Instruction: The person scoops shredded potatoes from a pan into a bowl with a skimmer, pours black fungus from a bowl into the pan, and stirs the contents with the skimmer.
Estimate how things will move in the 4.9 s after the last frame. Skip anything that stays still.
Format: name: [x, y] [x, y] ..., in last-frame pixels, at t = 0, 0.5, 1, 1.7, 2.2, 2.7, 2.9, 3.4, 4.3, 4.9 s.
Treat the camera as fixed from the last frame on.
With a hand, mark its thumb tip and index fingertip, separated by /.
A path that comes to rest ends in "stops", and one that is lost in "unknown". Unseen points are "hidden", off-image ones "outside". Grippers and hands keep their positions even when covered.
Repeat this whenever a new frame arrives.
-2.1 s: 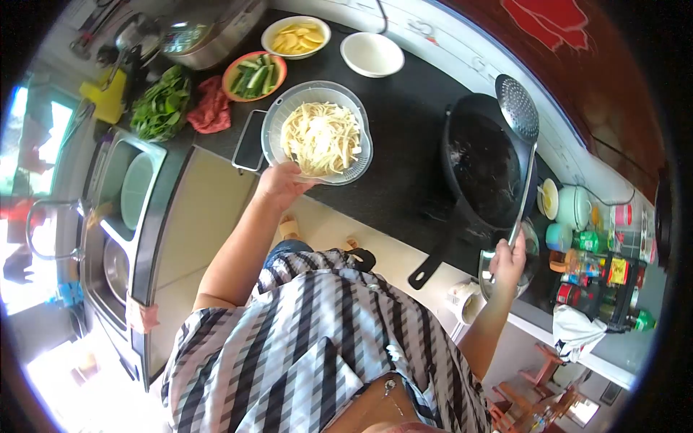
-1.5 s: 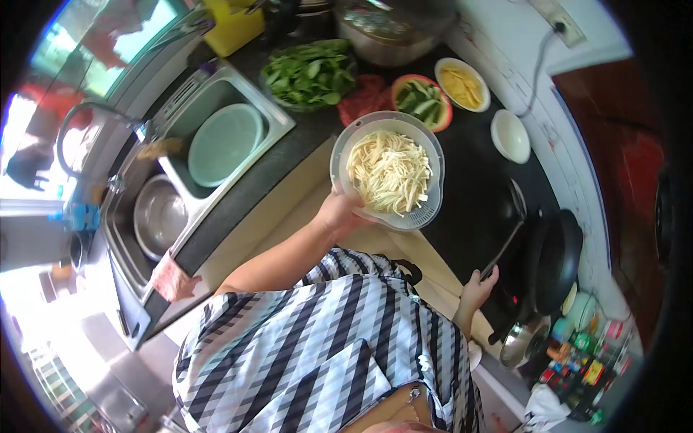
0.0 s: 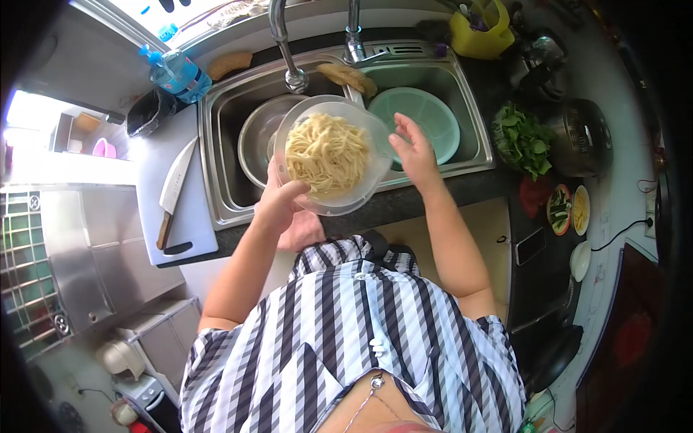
clear plastic bowl of pale shredded food: [331, 155] [307, 144] [291, 154] [277, 152] [265, 161] [235, 177] [234, 180] [254, 182] [257, 172] [228, 165]
pink cloth: [302, 229] [302, 229] [302, 229] [302, 229] [302, 229] [302, 229] [298, 231] [319, 195] [337, 211] [362, 209]
left hand: [307, 184]/[301, 149] [295, 188]/[259, 157] [283, 185]/[232, 165] [283, 178]/[223, 157] [254, 199]/[239, 182] [231, 218]/[233, 195] [230, 220]/[223, 198] [238, 219]/[224, 194] [232, 190]/[211, 166] [204, 177]/[181, 160]
right hand: [393, 138]/[397, 118] [286, 173]/[313, 130] [272, 179]/[293, 142] [257, 181]/[280, 143] [267, 186]/[272, 156] [308, 205]/[302, 187] [298, 223]/[286, 217] [330, 185]/[332, 183] [338, 194]/[331, 189] [365, 195]/[359, 187]

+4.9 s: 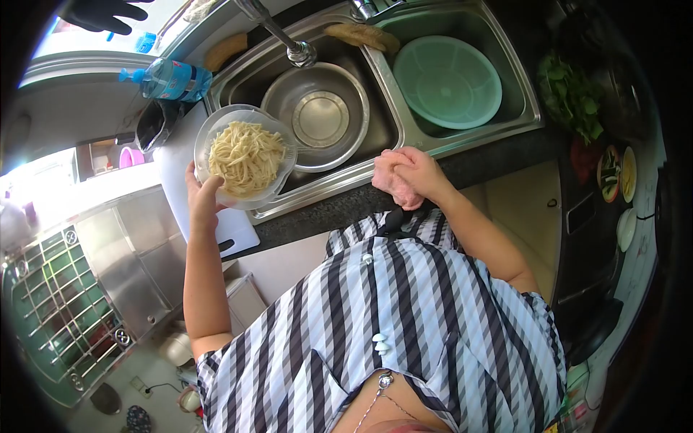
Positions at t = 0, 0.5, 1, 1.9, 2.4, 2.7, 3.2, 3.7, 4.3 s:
clear plastic bowl of pale shredded food: [245, 156] [238, 160] [238, 160] [205, 166] [215, 121] [323, 124] [417, 72] [541, 155] [606, 200]
pink cloth: [396, 180] [409, 173] [408, 171] [411, 160] [413, 155] [529, 158] [469, 130] [571, 254] [604, 208]
left hand: [220, 178]/[198, 162] [213, 180]/[193, 165] [213, 182]/[197, 167] [216, 202]/[219, 180] [217, 162]/[224, 138] [292, 166]/[315, 135] [375, 114]/[399, 92] [504, 167]/[516, 149] [592, 189]/[592, 181]
right hand: [397, 165]/[391, 154] [411, 160]/[406, 149] [410, 161]/[405, 146] [401, 177]/[388, 158] [400, 172]/[394, 155] [520, 152]/[534, 138] [474, 155]/[481, 134] [579, 266]/[583, 263] [596, 209]/[611, 206]

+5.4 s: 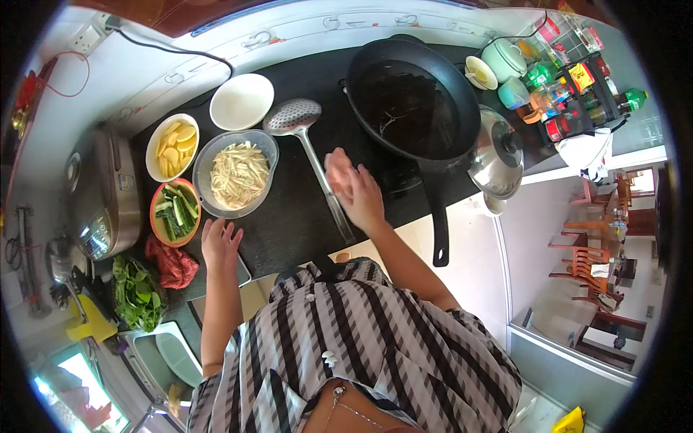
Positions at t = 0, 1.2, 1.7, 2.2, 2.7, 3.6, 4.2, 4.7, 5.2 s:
long-handled metal skimmer: [307, 146] [440, 126] [477, 98] [467, 111] [460, 120] [476, 131] [462, 130] [465, 104] [448, 113]
left hand: [221, 222]/[218, 215] [279, 297]/[283, 291] [306, 305]/[312, 293] [309, 305]/[316, 292] [307, 303]/[314, 289] [306, 305]/[313, 288] [303, 304]/[312, 287] [311, 313]/[316, 293] [307, 313]/[313, 293]
right hand: [344, 190]/[351, 168] [472, 212]/[467, 198] [491, 165]/[489, 161] [486, 169]/[484, 167] [482, 185]/[476, 177] [495, 197]/[489, 185] [488, 195]/[482, 185] [479, 156]/[477, 151] [475, 174]/[466, 165]

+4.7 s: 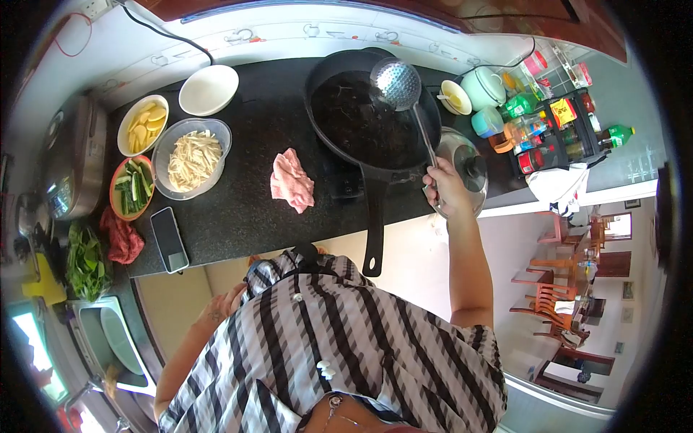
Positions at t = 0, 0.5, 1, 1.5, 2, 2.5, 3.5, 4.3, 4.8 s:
long-handled metal skimmer: [416, 110] [390, 114] [411, 121] [426, 138] [412, 142] [405, 131] [404, 131] [382, 145] [409, 110]
right hand: [429, 168]/[428, 164] [418, 183]/[410, 173] [430, 190]/[426, 182] [441, 201]/[439, 197] [444, 219]/[438, 212] [434, 214]/[430, 200] [429, 179]/[420, 174] [409, 193]/[396, 186] [412, 182]/[411, 170]

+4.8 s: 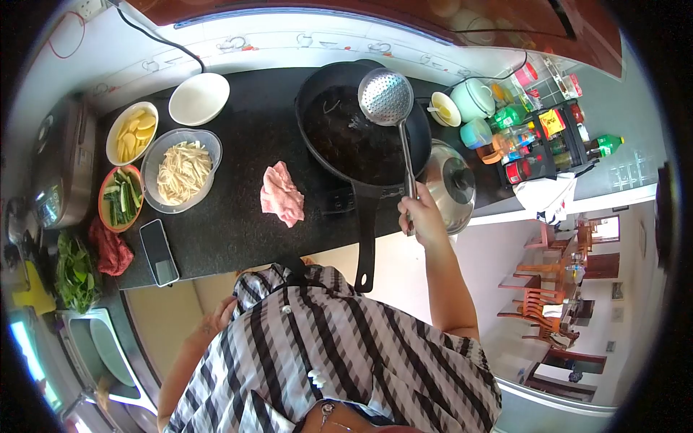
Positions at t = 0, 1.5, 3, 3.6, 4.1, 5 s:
long-handled metal skimmer: [402, 127] [358, 138] [402, 175] [396, 173] [413, 134] [358, 168]
left hand: [227, 314]/[237, 297] [224, 320]/[235, 301] [352, 115]/[346, 112] [189, 139]/[186, 136] [181, 198]/[180, 189] [228, 222]/[225, 219]
right hand: [404, 199]/[402, 186] [384, 176]/[374, 172] [440, 253]/[426, 238] [425, 240]/[415, 225] [417, 220]/[426, 197] [400, 222]/[391, 214]

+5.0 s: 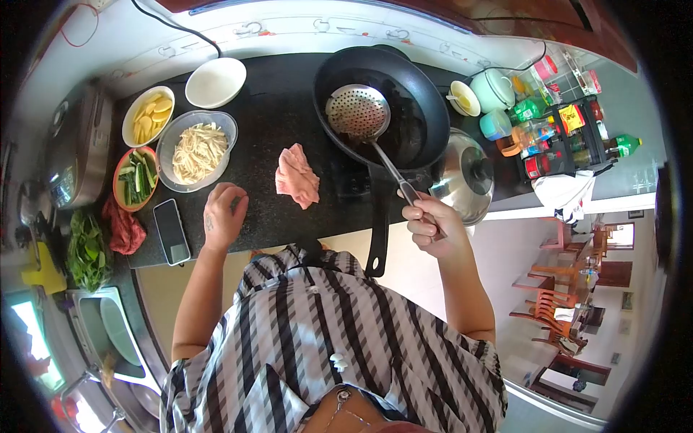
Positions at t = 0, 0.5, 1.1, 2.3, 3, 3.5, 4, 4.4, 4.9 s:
long-handled metal skimmer: [377, 146] [402, 136] [408, 152] [400, 143] [448, 128] [412, 132] [385, 116] [423, 129] [447, 125]
pink cloth: [297, 176] [297, 176] [297, 176] [297, 176] [288, 180] [253, 202] stops
left hand: [243, 200]/[241, 196] [323, 130]/[325, 124] [370, 114]/[370, 114] [179, 148]/[185, 142] [284, 194]/[288, 176] [263, 215]/[256, 201] stops
right hand: [420, 202]/[410, 194] [443, 216]/[430, 199] [441, 239]/[425, 217] [434, 219]/[424, 200] [441, 219]/[450, 195] [436, 193]/[434, 185] [414, 161]/[408, 156] [439, 186]/[440, 181] [450, 192]/[450, 181]

